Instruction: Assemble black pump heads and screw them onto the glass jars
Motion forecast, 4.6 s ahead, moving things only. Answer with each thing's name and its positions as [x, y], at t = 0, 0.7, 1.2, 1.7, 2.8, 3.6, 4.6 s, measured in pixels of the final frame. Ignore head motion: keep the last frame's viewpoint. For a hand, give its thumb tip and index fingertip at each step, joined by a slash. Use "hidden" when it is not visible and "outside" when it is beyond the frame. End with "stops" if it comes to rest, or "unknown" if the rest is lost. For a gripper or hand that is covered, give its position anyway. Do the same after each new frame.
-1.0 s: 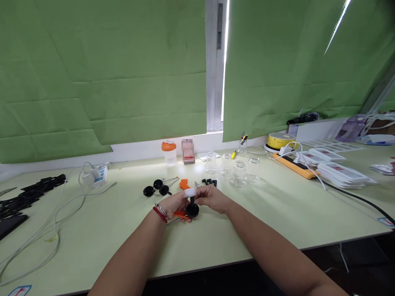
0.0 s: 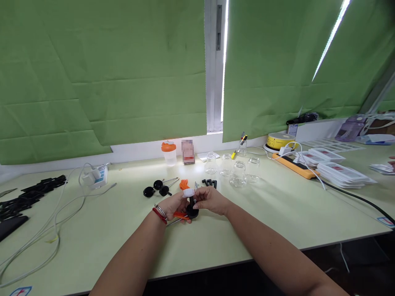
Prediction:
right hand: [194, 209]/[195, 203] [195, 199]/[192, 197] [196, 204]/[195, 200] stops

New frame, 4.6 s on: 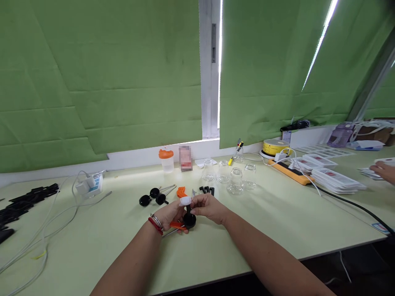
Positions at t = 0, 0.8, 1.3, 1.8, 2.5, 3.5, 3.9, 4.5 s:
black pump head with orange trigger: [189, 220] [190, 220] [189, 220] [189, 220] [189, 219] [189, 220] [189, 220] [185, 212]
left hand: [192, 199]/[197, 207] [192, 199]/[197, 208] [192, 199]/[197, 210] [191, 199]/[196, 211] [191, 198]/[197, 210] [191, 197]/[195, 212] [190, 196]/[197, 212] [180, 191]/[192, 202]

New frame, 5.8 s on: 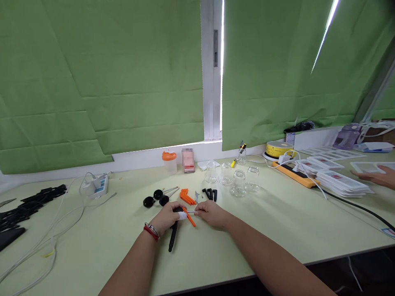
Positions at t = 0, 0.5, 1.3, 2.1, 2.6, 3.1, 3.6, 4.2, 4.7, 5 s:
black pump head with orange trigger: [177, 213] [178, 213] [177, 203] [187, 190] [167, 187] [170, 188] stops
black pump head body with metal tube: [164, 200] [164, 200] [164, 200] [164, 200] [164, 200] [164, 200] [153, 204] [165, 199] [173, 198] [177, 197]
orange trigger lever: hidden hidden hidden hidden hidden hidden hidden [191, 199] [203, 188] [202, 190]
left hand: [187, 215]/[187, 211] [186, 216]/[187, 209] [184, 203]/[181, 201] [165, 201]/[162, 202] [154, 209]/[153, 209] [157, 209]/[155, 211] [158, 206]/[157, 208] [167, 202]/[170, 194] [177, 203]/[176, 198] [180, 203]/[179, 198]
right hand: [195, 215]/[199, 219] [198, 209]/[201, 214] [194, 213]/[197, 217] [202, 196]/[203, 204] [182, 185]/[184, 188] [184, 189]/[184, 187] [192, 190]/[193, 193] [191, 198]/[193, 203] [205, 189]/[204, 189] [204, 193]/[205, 193]

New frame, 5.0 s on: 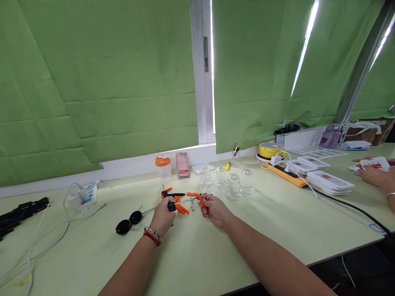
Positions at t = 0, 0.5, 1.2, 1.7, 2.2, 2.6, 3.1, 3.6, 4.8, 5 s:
black pump head body with metal tube: [172, 206] [169, 214] [173, 217] [174, 220] [176, 223] [177, 225] [175, 221] [166, 215] stops
orange trigger lever: [197, 197] [192, 205] [189, 208] [190, 211] [186, 215] [186, 216] [187, 214] [177, 208] stops
small metal pin: hidden hidden hidden hidden hidden hidden hidden hidden [192, 215] [188, 223]
left hand: [175, 212]/[174, 207] [180, 216]/[175, 209] [185, 218]/[184, 207] [187, 228]/[185, 204] [189, 229]/[188, 206] [179, 210]/[188, 206] [177, 207]/[183, 206] [168, 203]/[173, 201] stops
right hand: [200, 200]/[200, 199] [196, 207]/[196, 205] [194, 211]/[196, 212] [193, 210]/[196, 212] [192, 215]/[194, 214] [191, 217]/[194, 215] [192, 211]/[192, 214] [197, 216]/[191, 214] [200, 223]/[196, 227] [197, 231]/[193, 234]

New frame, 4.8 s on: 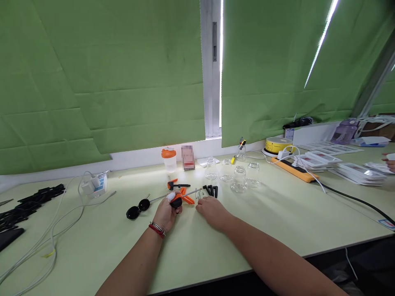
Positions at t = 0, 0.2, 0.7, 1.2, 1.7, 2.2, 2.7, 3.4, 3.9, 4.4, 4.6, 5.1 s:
black pump head body with metal tube: [177, 202] [176, 203] [177, 203] [182, 205] [191, 208] [192, 209] [191, 209] [193, 212] [190, 210] [188, 209] [187, 205] [177, 200]
orange trigger lever: [185, 198] [185, 198] [185, 199] [184, 200] [191, 202] [191, 204] hidden hidden [195, 202] [194, 199] [191, 196] [183, 189]
small metal pin: [197, 204] [194, 211] [191, 207] [189, 202] [188, 192] [188, 194] hidden hidden hidden hidden hidden hidden
small black nozzle: hidden hidden hidden hidden hidden hidden [216, 191] [216, 191] [218, 191] [219, 190] [220, 188] [198, 201]
left hand: [176, 193]/[180, 193] [176, 193]/[180, 193] [177, 193]/[180, 193] [184, 194]/[187, 198] [188, 194]/[195, 200] [187, 193]/[196, 203] [188, 194]/[195, 205] [191, 202]/[197, 206] [197, 209]/[196, 209] [196, 206]/[195, 206] [193, 203]/[193, 203] [182, 194]/[183, 193]
right hand: [205, 211]/[201, 215] [202, 218]/[198, 221] [194, 225]/[193, 229] [193, 205]/[187, 206] [188, 187]/[186, 186] [189, 189]/[188, 189] [191, 201]/[186, 204] [190, 219]/[186, 214] [199, 196]/[196, 189] [220, 190]/[220, 188] [223, 191]/[222, 189] [201, 204]/[195, 202]

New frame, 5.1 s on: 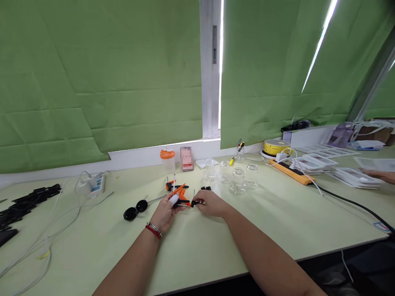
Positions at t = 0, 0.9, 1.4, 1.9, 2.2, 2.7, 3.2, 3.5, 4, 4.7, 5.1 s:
black pump head body with metal tube: [175, 201] [176, 202] [175, 201] [175, 200] [175, 198] [181, 193] [185, 200] [186, 204] [187, 208] [187, 208] [181, 201]
orange trigger lever: [181, 190] [181, 192] [181, 191] [182, 191] [182, 194] [180, 197] [183, 199] [184, 201] stops
small black nozzle: [196, 202] [193, 204] [191, 204] [191, 203] [190, 205] [196, 213] [195, 217] [195, 218] [193, 220] [193, 220] [188, 211]
left hand: [180, 195]/[181, 194] [187, 207]/[182, 197] [186, 205]/[180, 196] [186, 204]/[180, 196] [182, 202]/[173, 189] [191, 211]/[179, 183] [196, 222]/[182, 184] [198, 221]/[186, 185] [198, 224]/[188, 187] [198, 224]/[191, 188] [193, 213]/[181, 184]
right hand: [199, 205]/[193, 204] [196, 207]/[188, 206] [194, 207]/[187, 204] [194, 206]/[186, 204] [191, 210]/[181, 204] [189, 206]/[183, 200] [189, 208]/[185, 205] [188, 208]/[184, 199] [187, 209]/[190, 201] [187, 210]/[190, 204] [200, 192]/[201, 193]

